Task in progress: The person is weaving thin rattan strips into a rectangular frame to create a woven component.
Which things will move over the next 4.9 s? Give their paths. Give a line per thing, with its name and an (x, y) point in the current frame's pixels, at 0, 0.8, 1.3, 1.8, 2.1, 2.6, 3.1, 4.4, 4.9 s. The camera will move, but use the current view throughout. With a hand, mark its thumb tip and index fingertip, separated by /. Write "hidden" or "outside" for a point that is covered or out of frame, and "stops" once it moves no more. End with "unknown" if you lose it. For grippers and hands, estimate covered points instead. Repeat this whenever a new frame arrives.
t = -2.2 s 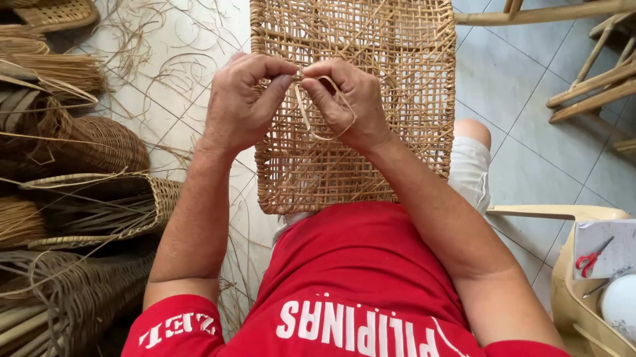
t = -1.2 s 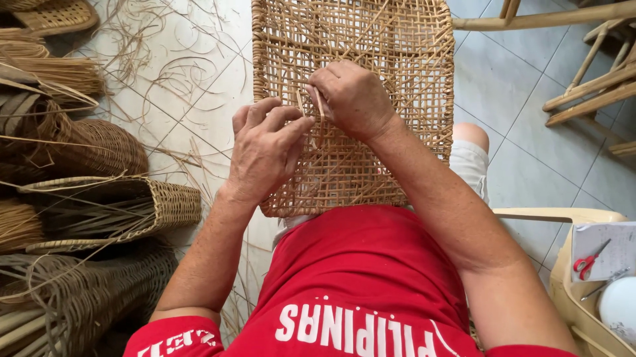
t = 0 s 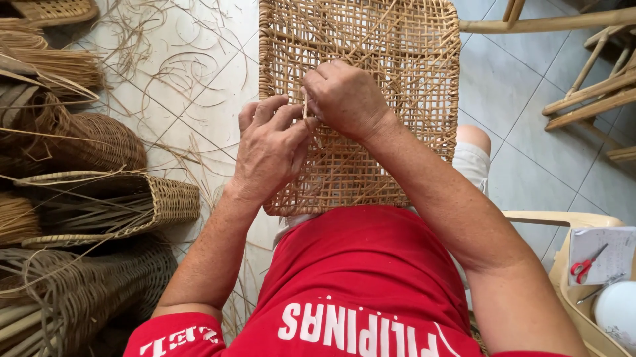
thin rattan strip: (306, 111) (310, 112) (301, 101) (304, 100) (309, 96) (307, 98) (300, 104) (327, 134) (332, 138)
left hand: (310, 134)/(313, 126) (284, 93)/(283, 74) (295, 58)/(310, 42) (311, 60)/(328, 35) (326, 59)/(332, 31) (321, 47)/(324, 26) (288, 48)/(297, 39) (302, 66)/(306, 53) (298, 90)/(305, 69)
right hand: (303, 87)/(314, 88) (309, 86)/(317, 84) (310, 87)/(320, 87) (309, 86)/(325, 89) (308, 85)/(320, 81) (307, 85)/(321, 89) (326, 74)/(327, 86) (313, 67)/(318, 78) (310, 74)/(313, 85)

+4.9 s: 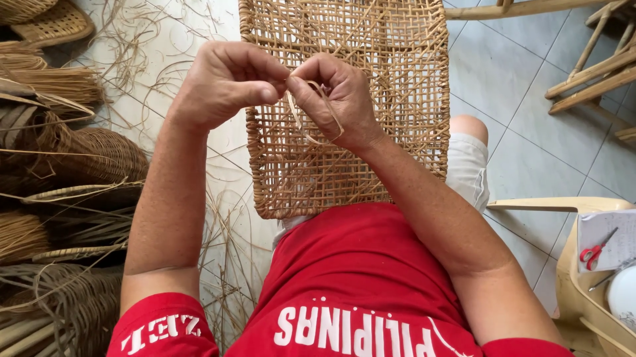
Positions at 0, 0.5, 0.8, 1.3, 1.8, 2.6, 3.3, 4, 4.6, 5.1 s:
thin rattan strip: (318, 141) (315, 148) (322, 110) (324, 118) (319, 112) (315, 108) (316, 138) (306, 129) (307, 132) (293, 114)
left hand: (279, 96)/(286, 74) (282, 88)/(283, 72) (292, 133)/(294, 110) (304, 146)/(306, 126) (310, 149)/(312, 124) (318, 149)/(316, 126) (265, 91)/(262, 64) (275, 80)/(274, 76) (272, 98)/(262, 73) (305, 145)/(309, 129)
right hand: (290, 79)/(295, 90) (293, 92)/(289, 86) (304, 87)/(302, 86) (300, 85)/(302, 91) (293, 72)/(298, 77) (277, 73)/(274, 72) (295, 85)/(286, 90) (282, 87)/(277, 76) (300, 80)/(298, 77) (288, 84)/(284, 83)

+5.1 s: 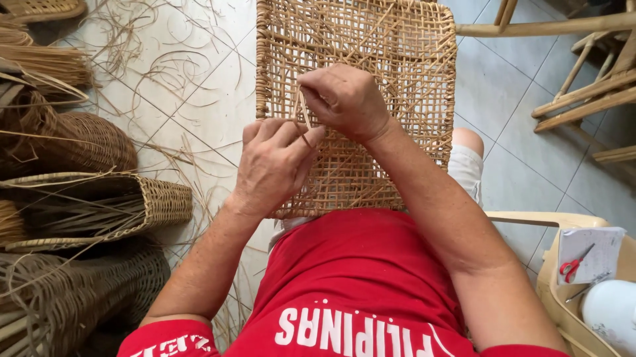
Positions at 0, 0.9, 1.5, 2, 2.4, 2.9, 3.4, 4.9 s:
thin rattan strip: (306, 114) (307, 148) (306, 150) (305, 150) (304, 150) (314, 124) stops
left hand: (316, 146)/(322, 130) (310, 176)/(320, 153) (310, 175)/(321, 153) (310, 176)/(322, 153) (308, 176)/(320, 154) (310, 173)/(321, 151) (310, 170)/(319, 147) (277, 112)/(277, 97)
right hand: (303, 84)/(300, 82) (300, 106)/(293, 103) (303, 103)/(292, 100) (301, 104)/(291, 101) (297, 104)/(288, 100) (305, 82)/(304, 73) (301, 83)/(301, 76) (313, 81)/(312, 78)

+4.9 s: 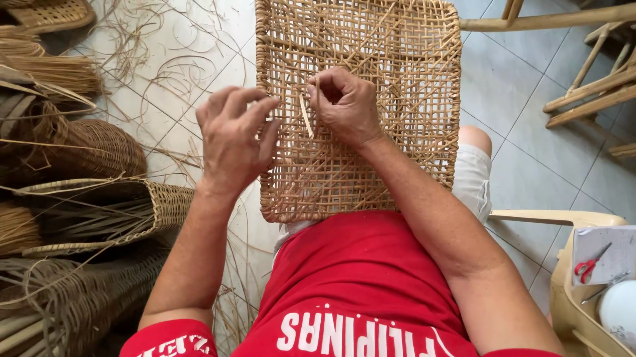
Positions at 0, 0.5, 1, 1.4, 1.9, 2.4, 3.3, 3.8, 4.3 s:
thin rattan strip: (309, 127) (306, 124) (304, 120) (303, 118) (301, 104) (299, 99) (284, 82) (290, 87) (296, 87)
left hand: (275, 116)/(275, 102) (270, 73)/(270, 57) (279, 60)/(291, 47) (281, 63)/(297, 46) (292, 60)/(304, 39) (292, 91)/(283, 74) (231, 38)/(233, 49) (238, 53)/(241, 55) (248, 51)/(251, 53)
right hand: (311, 84)/(310, 82) (314, 84)/(309, 88) (312, 88)/(314, 95) (317, 86)/(318, 92) (314, 84)/(317, 94) (312, 87)/(311, 93) (306, 98)/(296, 87) (288, 104)/(304, 74) (298, 96)/(288, 77)

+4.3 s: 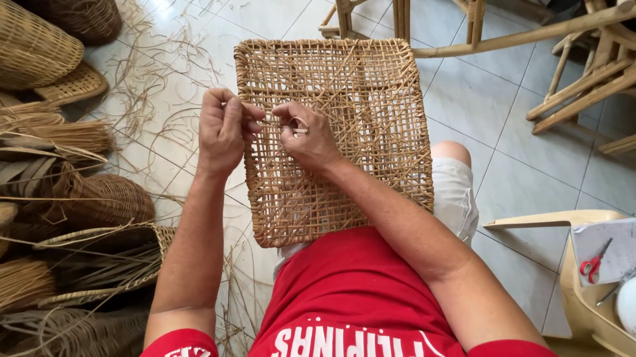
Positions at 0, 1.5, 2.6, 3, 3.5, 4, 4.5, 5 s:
thin rattan strip: (278, 123) (278, 163) (261, 114) (238, 97) (265, 92) (254, 110) (251, 106) (255, 93)
left hand: (233, 99)/(236, 100) (253, 121)/(271, 112) (220, 56)/(230, 76) (168, 28)/(189, 44) (253, 99)/(236, 68) (235, 69)/(244, 80) (228, 72)/(240, 76) (246, 96)/(241, 94)
right hand: (282, 131)/(271, 116) (285, 128)/(268, 115) (291, 127)/(285, 136) (289, 132)/(277, 126) (304, 154)/(290, 138) (306, 153)/(290, 123) (307, 157)/(291, 125) (302, 167)/(283, 145)

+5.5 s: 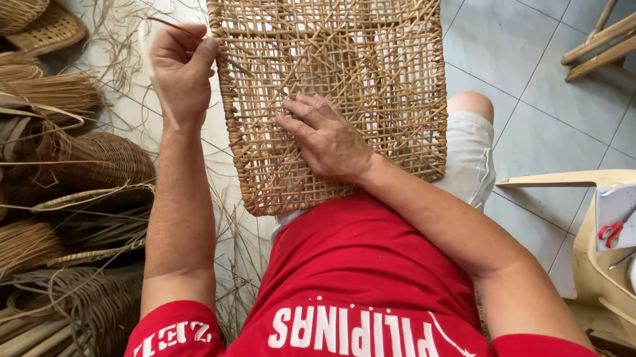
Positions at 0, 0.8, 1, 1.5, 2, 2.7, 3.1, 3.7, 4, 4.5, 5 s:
thin rattan strip: (164, 23) (178, 85) (221, 57) (181, 54) (271, 128) (274, 163) (213, 137) (227, 36) (254, 32) (234, 47) (252, 79)
left hand: (214, 40)/(203, 33) (207, 52)/(200, 52) (207, 48)/(195, 37) (215, 61)/(206, 46) (258, 93)/(256, 88) (283, 171)/(277, 166) (208, 133)/(198, 131) (198, 5)/outside outside (220, 8)/(207, 1) (237, 23)/(228, 25)
right hand: (298, 138)/(278, 118) (304, 199)/(284, 195) (324, 256)/(291, 271) (312, 236)/(295, 257) (251, 91)/(240, 49) (275, 122)/(267, 111) (279, 123)/(274, 115) (279, 82)/(233, 41) (245, 34)/(239, 13) (245, 45)/(240, 8) (239, 60)/(237, 47)

